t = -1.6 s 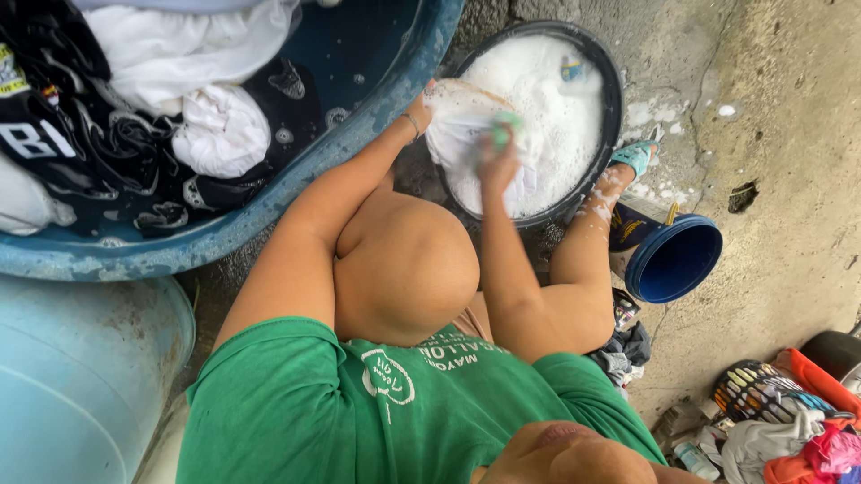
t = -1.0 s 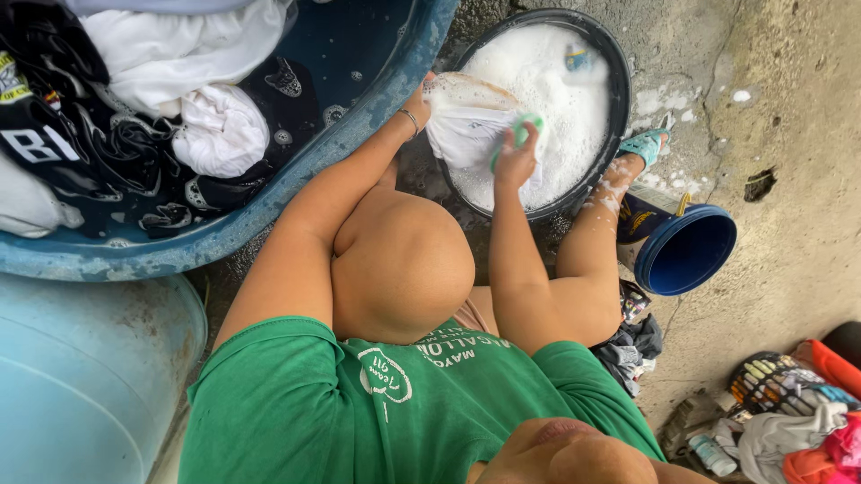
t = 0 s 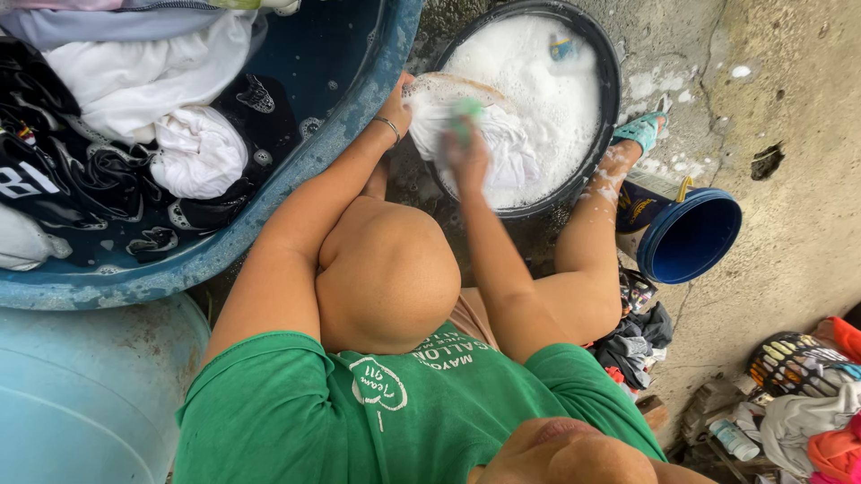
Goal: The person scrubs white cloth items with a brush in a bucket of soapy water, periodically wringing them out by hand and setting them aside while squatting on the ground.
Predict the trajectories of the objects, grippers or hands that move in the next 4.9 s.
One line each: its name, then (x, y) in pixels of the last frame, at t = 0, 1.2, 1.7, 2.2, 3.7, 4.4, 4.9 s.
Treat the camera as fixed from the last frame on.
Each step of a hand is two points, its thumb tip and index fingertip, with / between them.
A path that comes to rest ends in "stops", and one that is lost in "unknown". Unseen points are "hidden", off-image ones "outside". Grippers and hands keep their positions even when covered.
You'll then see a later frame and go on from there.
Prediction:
white cloth garment: (484, 142) (523, 189) (524, 169) (451, 121) (456, 129) (458, 138) (427, 137)
green scrub brush: (463, 121) (563, 166) (597, 165) (416, 96) (413, 130) (408, 121) (480, 117)
left hand: (405, 104)/(410, 79) (505, 172)/(536, 153) (474, 146)/(475, 145) (384, 89)/(365, 68) (400, 94)/(380, 80) (398, 106)/(379, 95) (389, 106)/(374, 103)
right hand: (460, 131)/(473, 115) (556, 199)/(556, 186) (589, 168)/(589, 165) (425, 105)/(444, 78) (416, 141)/(441, 119) (428, 131)/(458, 107) (464, 126)/(497, 105)

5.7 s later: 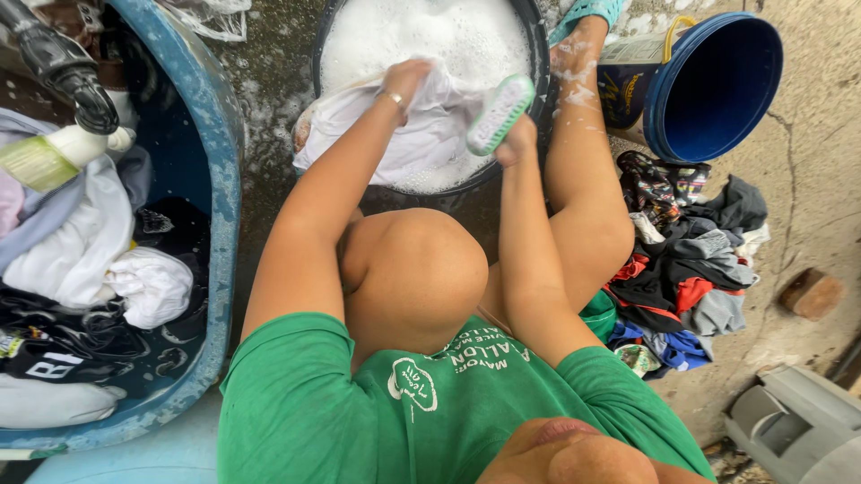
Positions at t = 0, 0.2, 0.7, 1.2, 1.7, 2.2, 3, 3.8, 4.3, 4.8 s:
white cloth garment: (408, 132) (413, 117) (382, 120) (377, 109) (354, 122) (379, 111) (402, 130) (389, 129) (371, 129) (387, 130)
green scrub brush: (500, 114) (526, 96) (346, 101) (316, 123) (410, 68) (320, 117) (473, 123) (467, 132) (418, 106) (327, 131)
left hand: (436, 72)/(427, 81) (387, 84)/(392, 87) (322, 157)/(306, 127) (324, 161)/(300, 123) (328, 173)/(298, 131) (331, 170)/(301, 127) (400, 100)/(404, 94) (383, 112)/(382, 105) (327, 125)/(321, 120) (313, 151)/(311, 142)
right hand: (507, 100)/(496, 96) (542, 79)/(524, 69) (355, 119)/(367, 98) (363, 111)/(378, 78) (390, 86)/(406, 61) (345, 127)/(350, 86) (489, 116)/(481, 124) (482, 123)/(473, 127) (405, 117)/(426, 103) (360, 130)/(370, 102)

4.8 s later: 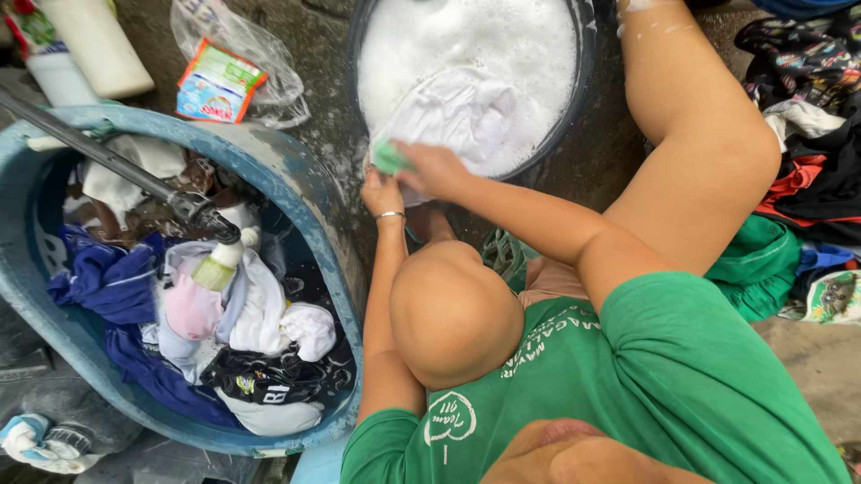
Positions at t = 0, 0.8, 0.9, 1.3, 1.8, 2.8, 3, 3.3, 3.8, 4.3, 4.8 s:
white cloth garment: (451, 118) (440, 127) (449, 117) (438, 122) (424, 133) (429, 125) (418, 132) (422, 131) (421, 143) (431, 127) (419, 162)
green scrub brush: (389, 157) (403, 97) (386, 144) (404, 109) (456, 49) (413, 119) (436, 83) (442, 84) (442, 87) (401, 153) (439, 96)
left hand: (391, 174)/(387, 166) (391, 163)/(388, 161) (391, 163)/(387, 160) (392, 161)/(387, 159) (393, 161)/(387, 161) (390, 174)/(392, 172) (391, 175)/(392, 174) (393, 173)/(394, 171) (374, 193)/(366, 189) (371, 193)/(363, 190) (413, 131)/(407, 117)
right hand: (417, 141)/(416, 109) (414, 116)/(408, 82) (419, 112)/(416, 77) (411, 142)/(401, 115) (444, 69)/(461, 36) (431, 107)/(440, 75) (427, 118)/(433, 87) (434, 122)/(435, 101) (431, 119)/(434, 88) (432, 130)/(435, 96) (437, 112)/(439, 72)

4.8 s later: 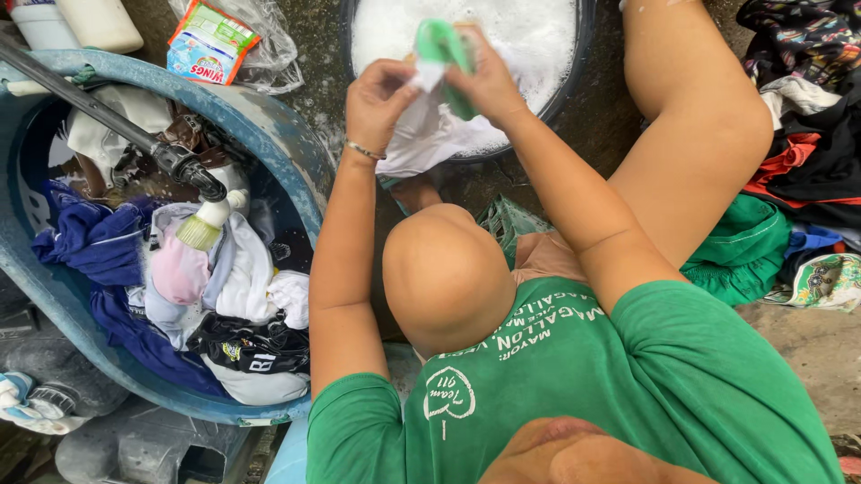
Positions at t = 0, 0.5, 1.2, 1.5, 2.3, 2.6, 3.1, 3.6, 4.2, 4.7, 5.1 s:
white cloth garment: (424, 128) (443, 106) (480, 104) (474, 79) (398, 79) (403, 66) (396, 77) (403, 80) (412, 84) (404, 82) (411, 71)
green scrub brush: (445, 60) (533, 86) (562, 94) (580, 109) (484, 5) (394, 131) (421, 98) (402, 148) (488, 14) (459, 65) (511, 27)
left hand: (417, 94)/(412, 81) (388, 106)/(379, 99) (457, 79)/(457, 94) (408, 54)/(482, 32) (379, 119)/(372, 105) (372, 133)/(377, 141) (367, 135)/(374, 149) (378, 140)/(374, 154) (390, 137)/(370, 146) (415, 127)/(407, 140) (413, 128)/(386, 82)
right hand: (442, 77)/(445, 35) (545, 64)/(531, 50) (561, 79)/(542, 84) (576, 79)/(530, 74) outside (405, 135)/(410, 95) (436, 109)/(444, 76) (420, 157)/(416, 123) (480, 11)/outside (465, 60)/(459, 53) (507, 14)/(495, 18)

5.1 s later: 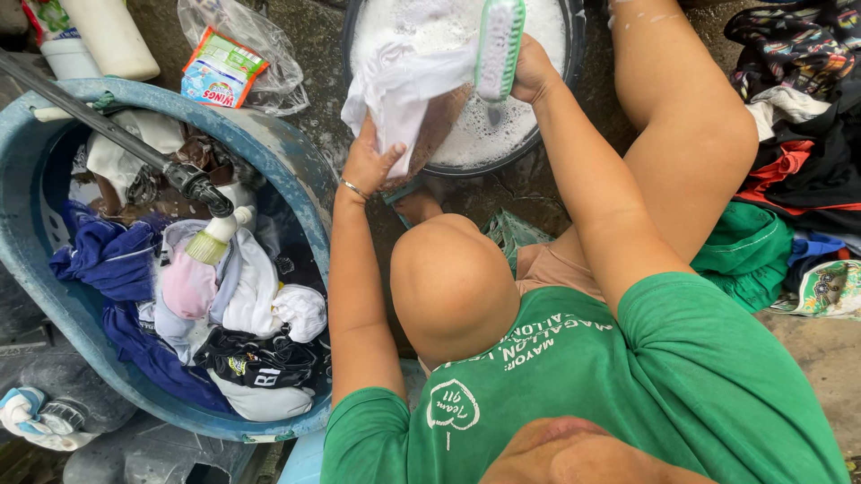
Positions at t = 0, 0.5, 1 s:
white cloth garment: (401, 91) (406, 108) (406, 116)
green scrub brush: (498, 47) (502, 52) (467, 52)
left hand: (402, 146)/(376, 103) (397, 155)/(392, 148) (382, 160)/(375, 154)
right hand: (494, 34)/(483, 38) (504, 48)/(502, 42) (451, 87)/(466, 66)

